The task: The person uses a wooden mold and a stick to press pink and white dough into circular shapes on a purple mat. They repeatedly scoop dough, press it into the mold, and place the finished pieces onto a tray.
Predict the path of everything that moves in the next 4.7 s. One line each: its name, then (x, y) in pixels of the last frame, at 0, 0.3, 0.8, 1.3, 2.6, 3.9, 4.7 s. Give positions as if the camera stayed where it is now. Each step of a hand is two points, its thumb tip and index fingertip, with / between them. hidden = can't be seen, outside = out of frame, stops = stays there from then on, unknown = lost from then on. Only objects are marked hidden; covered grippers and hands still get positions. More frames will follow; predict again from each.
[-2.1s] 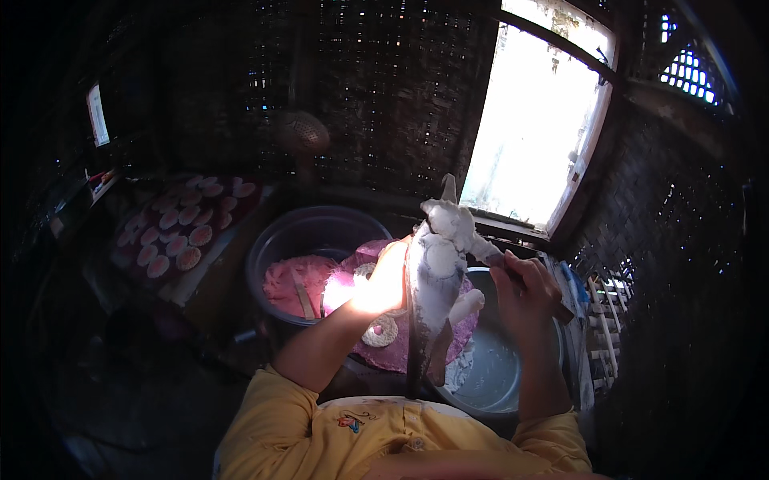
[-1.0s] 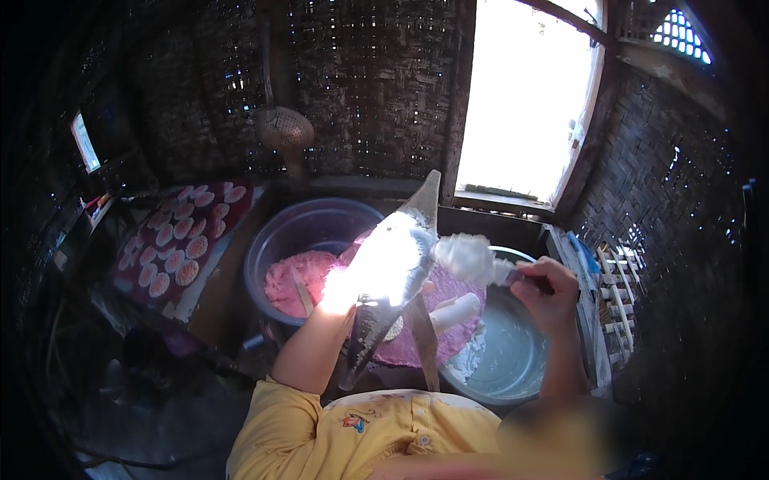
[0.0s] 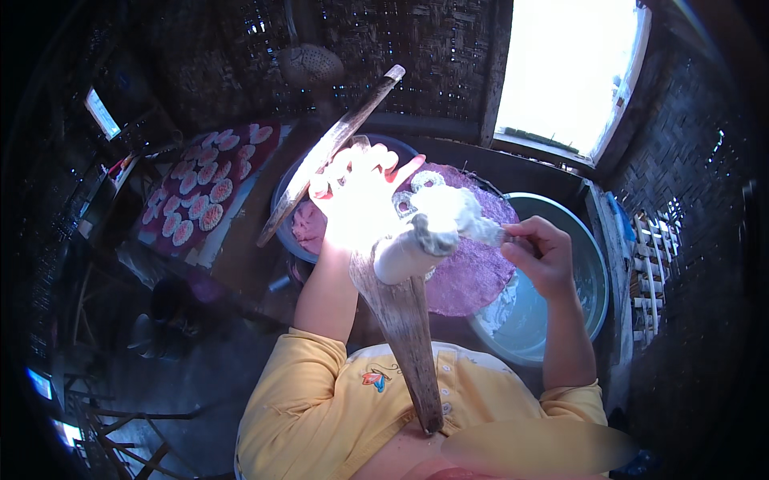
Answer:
wooden dough press mold with metal cylinder: (330, 150) (311, 155) (304, 163) (358, 206) (363, 191) (452, 212) (430, 167)
wooden plunger with white peg: (394, 288) (403, 275) (399, 236) (514, 236) (519, 205) (481, 194) (455, 149)
wooden spatula stick for white dough: (493, 234) (458, 262) (549, 294) hidden hidden hidden hidden
left hand: (309, 184)/(332, 183) (301, 189)/(321, 185) (321, 178)/(330, 170) (338, 198)/(384, 149) (374, 137)/(424, 49) (428, 125)/(440, 131) (435, 185)/(439, 171)
right hand: (503, 250)/(505, 238) (480, 286)/(474, 279) (556, 291)/(564, 285) (548, 264)/(477, 220) (519, 301)/(448, 237) (504, 242)/(495, 248) (460, 201)/(440, 205)

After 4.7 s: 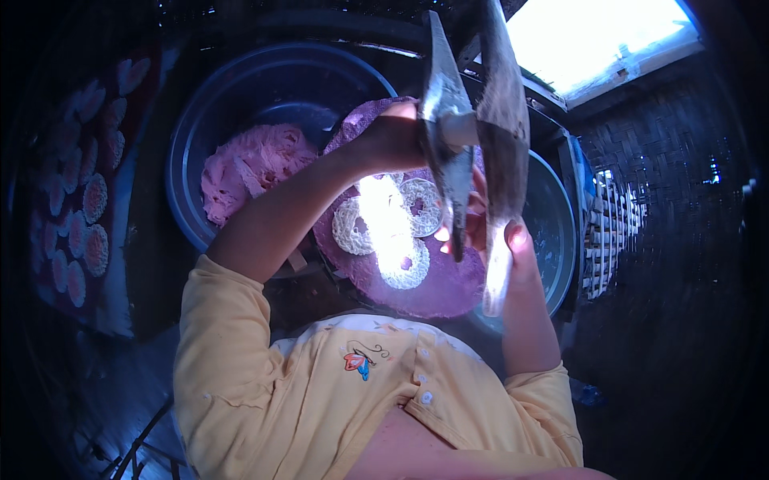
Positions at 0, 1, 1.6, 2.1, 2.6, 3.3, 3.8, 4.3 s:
wooden dough press mold with metal cylinder: (440, 130) (190, 375) (240, 418) (256, 416) (291, 278) (501, 302) (441, 246) (433, 213)
wooden plunger with white peg: (502, 126) (129, 428) (191, 478) (204, 470) (354, 354) (567, 268) (483, 218) (469, 191)
thin shaping ring: (416, 208) (449, 217) (406, 250) stops
round tray with purple mat: (411, 216) (411, 216) (411, 216) (402, 197) (435, 214) stops
left hand: (439, 153)/(435, 124) (207, 360)/(182, 345) (265, 410)/(233, 394) (293, 414)/(257, 391) (323, 291)/(335, 271) (488, 178)/(521, 57) (308, 112)/(360, 115) (303, 96)/(349, 109)
right hand: (518, 232)/(458, 199) (474, 212)/(476, 212) (491, 224)/(498, 218) (494, 209)/(491, 209) (516, 296)/(496, 277) (585, 281)/(488, 284) (532, 259)/(481, 255) (512, 241)/(491, 229)

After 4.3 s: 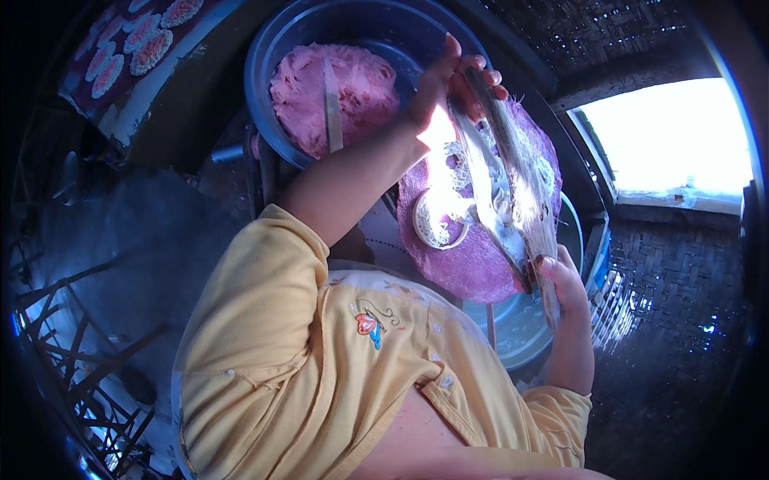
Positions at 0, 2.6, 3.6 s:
wooden dough press mold with metal cylinder: (487, 196) (512, 199) (504, 201)
wooden plunger with white peg: (529, 194) (547, 213) (529, 217)
left hand: (436, 34)/(470, 67) (506, 215)/(527, 176) (494, 55)/(537, 83)
right hand: (540, 262)/(519, 247) (549, 268)/(484, 248) (547, 246)/(514, 263)

